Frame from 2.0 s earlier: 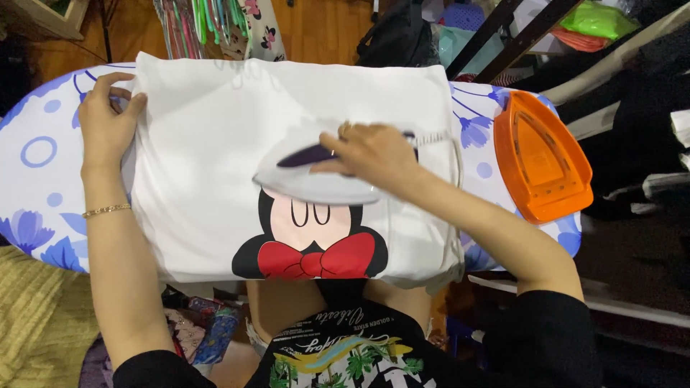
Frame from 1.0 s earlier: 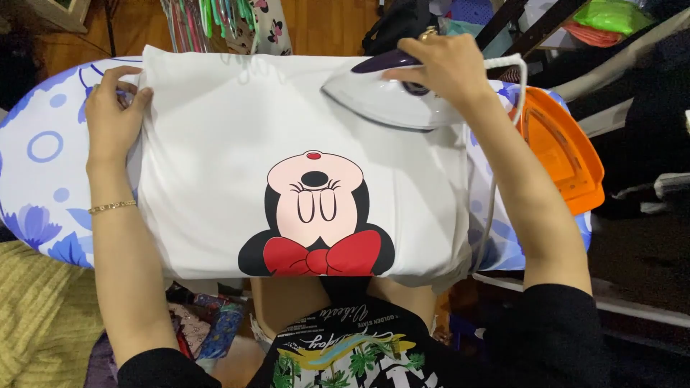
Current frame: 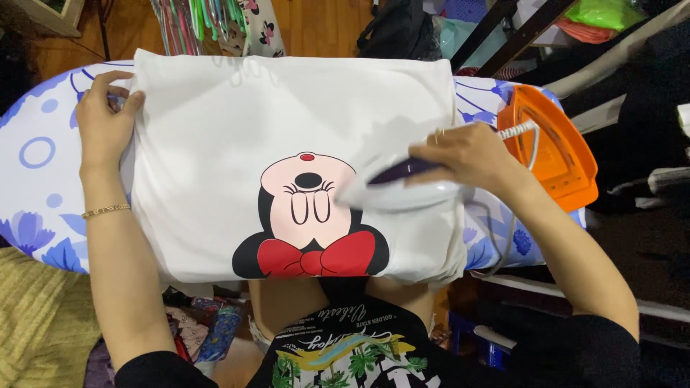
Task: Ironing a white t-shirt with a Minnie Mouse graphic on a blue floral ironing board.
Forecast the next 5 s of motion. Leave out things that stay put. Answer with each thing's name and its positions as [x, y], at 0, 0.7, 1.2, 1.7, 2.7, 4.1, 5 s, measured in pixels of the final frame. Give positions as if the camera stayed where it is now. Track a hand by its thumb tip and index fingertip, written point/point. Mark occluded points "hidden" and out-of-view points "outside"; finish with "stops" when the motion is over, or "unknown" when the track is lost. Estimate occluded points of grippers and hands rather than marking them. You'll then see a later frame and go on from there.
white and purple iron: [415, 181] [424, 213] [426, 211] [420, 146] [428, 86] [464, 33] [311, 92]
right hand: [407, 183]/[420, 153] [414, 226]/[425, 194] [413, 234]/[424, 200] [408, 142]/[431, 114] [415, 68]/[437, 39] [449, 5]/outside [276, 74]/[310, 51]

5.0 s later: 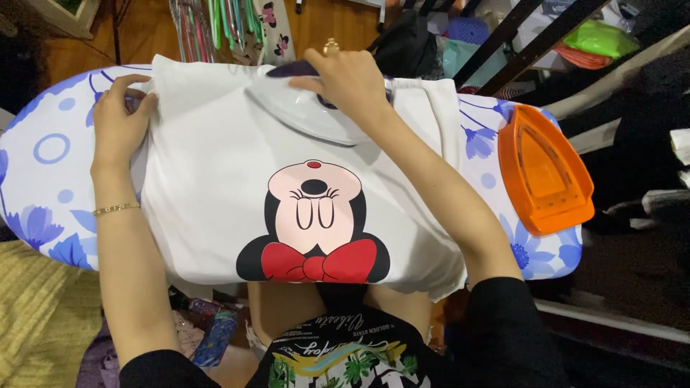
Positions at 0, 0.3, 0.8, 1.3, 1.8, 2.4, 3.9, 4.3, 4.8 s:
white and purple iron: [321, 102] [308, 102] [274, 101] [242, 100] [234, 95] [228, 89] [239, 139] [237, 161] [234, 210]
left hand: [152, 97]/[148, 82] [152, 97]/[150, 82] [151, 96]/[151, 84] [153, 97]/[153, 86] [150, 97]/[150, 84] [130, 89]/[132, 75] [156, 100]/[146, 86] stops
right hand: [289, 84]/[322, 65] [270, 80]/[294, 52] [228, 85]/[253, 57] [191, 83]/[224, 64] [179, 69]/[208, 47] [174, 65]/[199, 41] [192, 138]/[219, 107] [187, 168]/[208, 131] [196, 248]/[195, 202]

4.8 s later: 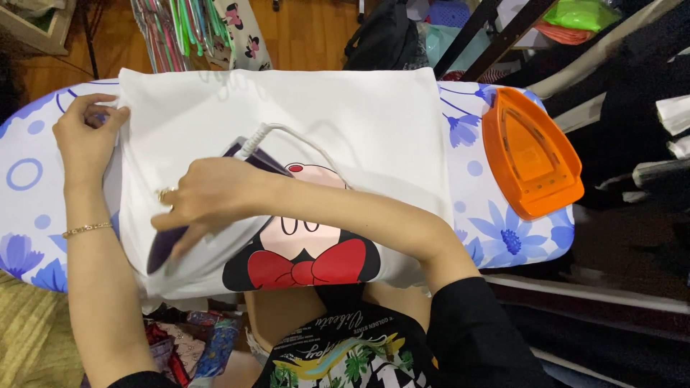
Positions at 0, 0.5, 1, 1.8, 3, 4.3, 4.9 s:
white and purple iron: [213, 221] [208, 225] [220, 219] [261, 207] [330, 200] [391, 124] [420, 162]
left hand: [125, 111]/[116, 100] [126, 112]/[115, 101] [126, 112]/[115, 101] [121, 112]/[113, 103] [120, 114]/[114, 104] [129, 119]/[119, 107] [131, 188]/[119, 162]
right hand: [176, 264]/[172, 217] [165, 263]/[165, 219] [176, 255]/[185, 215] [227, 238]/[238, 198] [304, 204]/[331, 178] [374, 107]/[405, 89] [414, 161]/[429, 133]

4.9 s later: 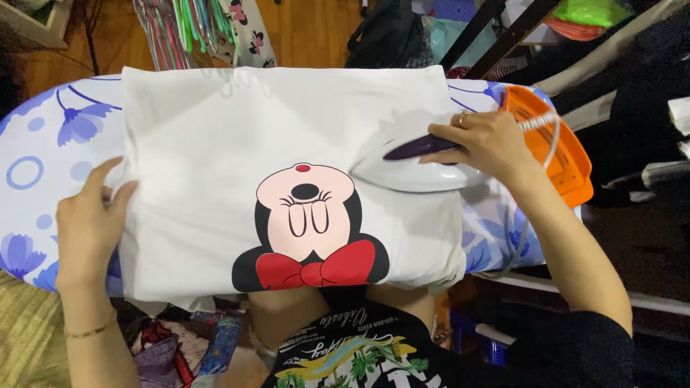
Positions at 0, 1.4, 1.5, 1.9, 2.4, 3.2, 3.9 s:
white and purple iron: [429, 162] [434, 227] [434, 234] [464, 270] [599, 166] [571, 158] [624, 188]
left hand: [135, 187]/[122, 160] [132, 239]/[125, 221] [133, 239]/[123, 220] [132, 237]/[123, 219] [134, 237]/[116, 214] [132, 238]/[117, 217] [265, 256]/[248, 212]
right hand: [423, 161]/[438, 132] [402, 226]/[424, 199] [403, 240]/[421, 210] [449, 259]/[456, 221] [601, 124]/[637, 123] [572, 118]/[607, 120] [512, 201]/[548, 162]

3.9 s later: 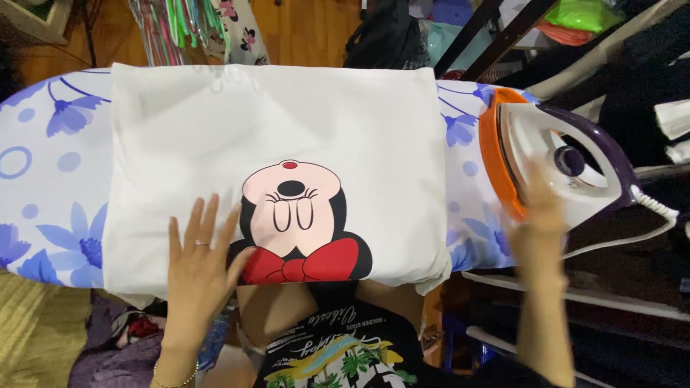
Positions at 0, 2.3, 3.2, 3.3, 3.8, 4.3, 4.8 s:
white Minnie Mouse t-shirt: [278, 176] [266, 178] [321, 178] [356, 157] [408, 54] [374, 13] [289, 157]
left hand: [250, 251]/[234, 205] [369, 320]/[375, 303] [437, 204]/[461, 185] [421, 183]/[448, 165] [283, 97]/[327, 80] [105, 59]/[167, 38] [133, 174]/[174, 162]
right hand: [497, 201]/[529, 162] [324, 364]/[336, 358] [392, 243]/[405, 234] [396, 220]/[413, 218] unknown

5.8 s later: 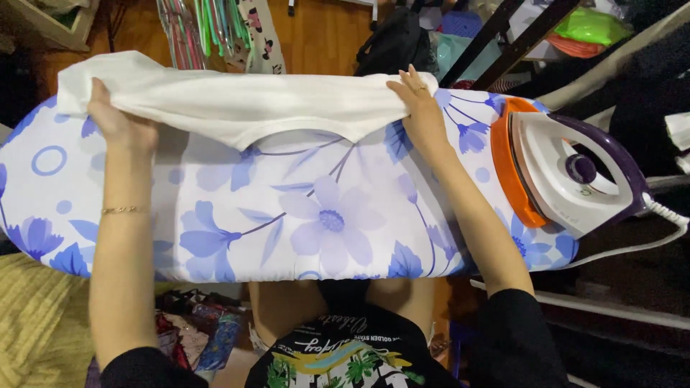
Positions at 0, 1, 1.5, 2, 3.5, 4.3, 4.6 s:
white Minnie Mouse t-shirt: [270, 102] [300, 179] [310, 181] [307, 181] [303, 176] stops
left hand: [96, 81]/[123, 60] [106, 239]/[95, 232] [216, 115]/[182, 89] [189, 84]/[184, 104] [129, 174]/[99, 173] [207, 296]/[264, 251] [164, 279]/[205, 252]
right hand: [417, 114]/[389, 86] [425, 282]/[428, 236] [414, 122]/[419, 113] [462, 123]/[455, 111] [454, 159]/[489, 158] [451, 225]/[450, 203] [459, 237]/[456, 225]

